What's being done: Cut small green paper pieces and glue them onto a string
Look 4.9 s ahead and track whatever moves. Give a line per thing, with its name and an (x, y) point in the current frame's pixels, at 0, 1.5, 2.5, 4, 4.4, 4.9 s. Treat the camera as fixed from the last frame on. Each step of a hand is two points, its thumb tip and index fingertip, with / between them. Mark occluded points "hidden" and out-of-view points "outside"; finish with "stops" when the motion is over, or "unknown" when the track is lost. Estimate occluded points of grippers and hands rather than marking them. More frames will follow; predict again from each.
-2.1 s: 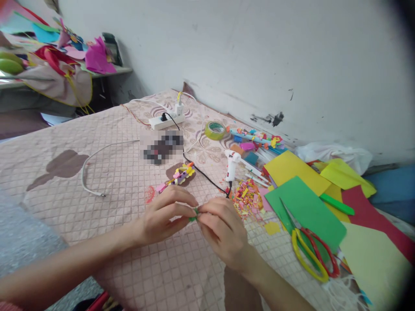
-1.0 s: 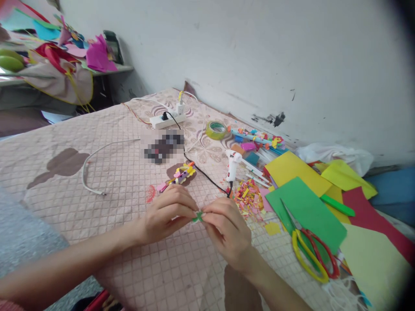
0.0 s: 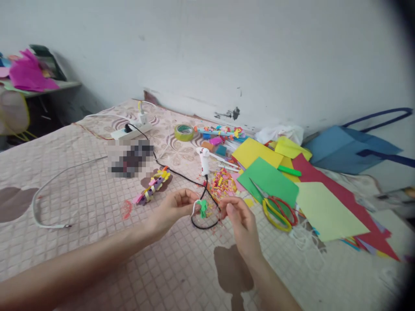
small green paper pieces on white string: (202, 207) (214, 225) (217, 216) (213, 218) (214, 221) (210, 221)
left hand: (204, 207)/(198, 204) (219, 222)/(211, 226) (210, 220)/(212, 216) (213, 223)/(208, 221) (212, 224)/(212, 223) (209, 224)/(212, 221)
right hand: (228, 205)/(223, 204) (219, 220)/(217, 223) (225, 219)/(222, 220) (222, 223)/(221, 217) (220, 227)/(217, 223) (221, 227)/(217, 228)

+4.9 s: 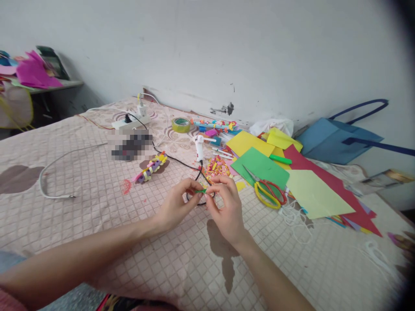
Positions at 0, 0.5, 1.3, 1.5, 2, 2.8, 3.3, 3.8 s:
small green paper pieces on white string: (202, 191) (200, 191) (174, 168) (170, 168) (162, 164) (164, 170) stops
white hot glue gun: (199, 146) (199, 146) (199, 146) (199, 145) (221, 151) (206, 178) (206, 179) (207, 183)
left hand: (200, 194)/(203, 192) (201, 194)/(202, 191) (176, 171)/(177, 169) (171, 170)/(174, 169) (160, 166)/(164, 164) (162, 171)/(167, 168) stops
right hand: (211, 195)/(207, 194) (210, 196)/(206, 195) (206, 164)/(210, 160) (194, 152)/(199, 151) (214, 166)/(221, 177) (200, 190)/(197, 190) (200, 190)/(204, 191) (202, 193)/(202, 192)

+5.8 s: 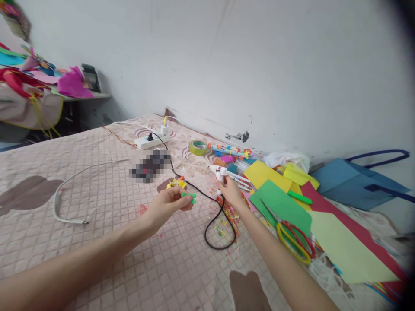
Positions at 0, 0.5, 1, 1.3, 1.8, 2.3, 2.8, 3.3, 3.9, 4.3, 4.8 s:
small green paper pieces on white string: (190, 198) (204, 203) (240, 223) (248, 225) (246, 229) (245, 234) (243, 232) stops
left hand: (194, 197)/(189, 201) (206, 203)/(204, 207) (244, 221)/(238, 223) (251, 224)/(244, 225) (243, 225)/(242, 230) (244, 228)/(242, 231) (245, 230)/(242, 235) (241, 226)/(236, 229) (238, 222)/(235, 227) (237, 223)/(235, 228) (237, 222)/(237, 224)
right hand: (217, 181)/(218, 180) (219, 207)/(216, 203) (243, 226)/(244, 230) (253, 228)/(253, 233) (248, 240)/(251, 218) (247, 239)/(248, 230) (252, 238)/(247, 238) (261, 234)/(256, 226) (255, 229)/(248, 237) (255, 228)/(251, 233) (248, 234)/(246, 236)

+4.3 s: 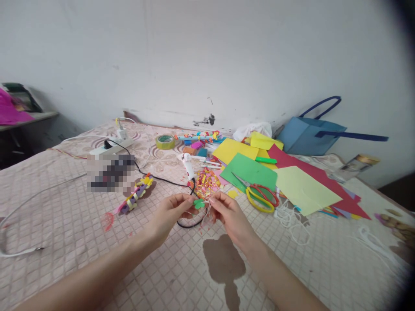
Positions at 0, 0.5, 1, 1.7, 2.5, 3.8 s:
left hand: (195, 199)/(196, 205) (195, 199)/(198, 201) (170, 193)/(174, 197) (199, 204)/(197, 203) (199, 213)/(203, 208) (195, 213)/(202, 212)
right hand: (210, 198)/(211, 204) (205, 206)/(206, 208) (210, 202)/(211, 206) (204, 210)/(204, 210) (202, 211)/(206, 215) (204, 212)/(207, 214)

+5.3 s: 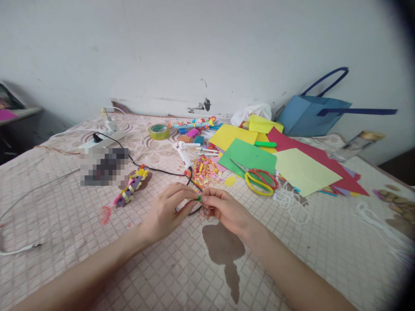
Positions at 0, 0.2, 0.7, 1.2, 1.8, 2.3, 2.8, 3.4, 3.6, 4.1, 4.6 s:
right hand: (201, 200)/(205, 204) (200, 199)/(204, 203) (201, 192)/(202, 203) (204, 192)/(199, 196) (200, 201)/(197, 194) (199, 204)/(199, 204) (203, 201)/(202, 201) (198, 204)/(195, 196) (201, 200)/(197, 195) (201, 199)/(202, 200) (207, 191)/(206, 192)

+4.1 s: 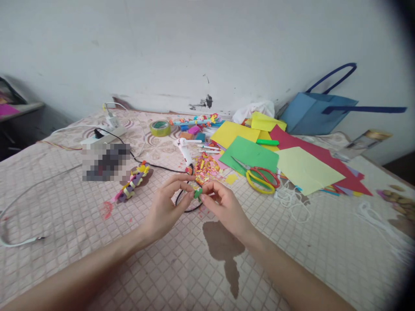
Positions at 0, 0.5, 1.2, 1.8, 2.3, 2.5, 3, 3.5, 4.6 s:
right hand: (202, 196)/(203, 197) (208, 188)/(207, 189) (197, 199)/(197, 194) (203, 195)/(198, 194) (199, 199)/(202, 198) (198, 200)/(199, 191) (202, 197)/(201, 195) (200, 200)/(201, 193) (204, 189)/(204, 194)

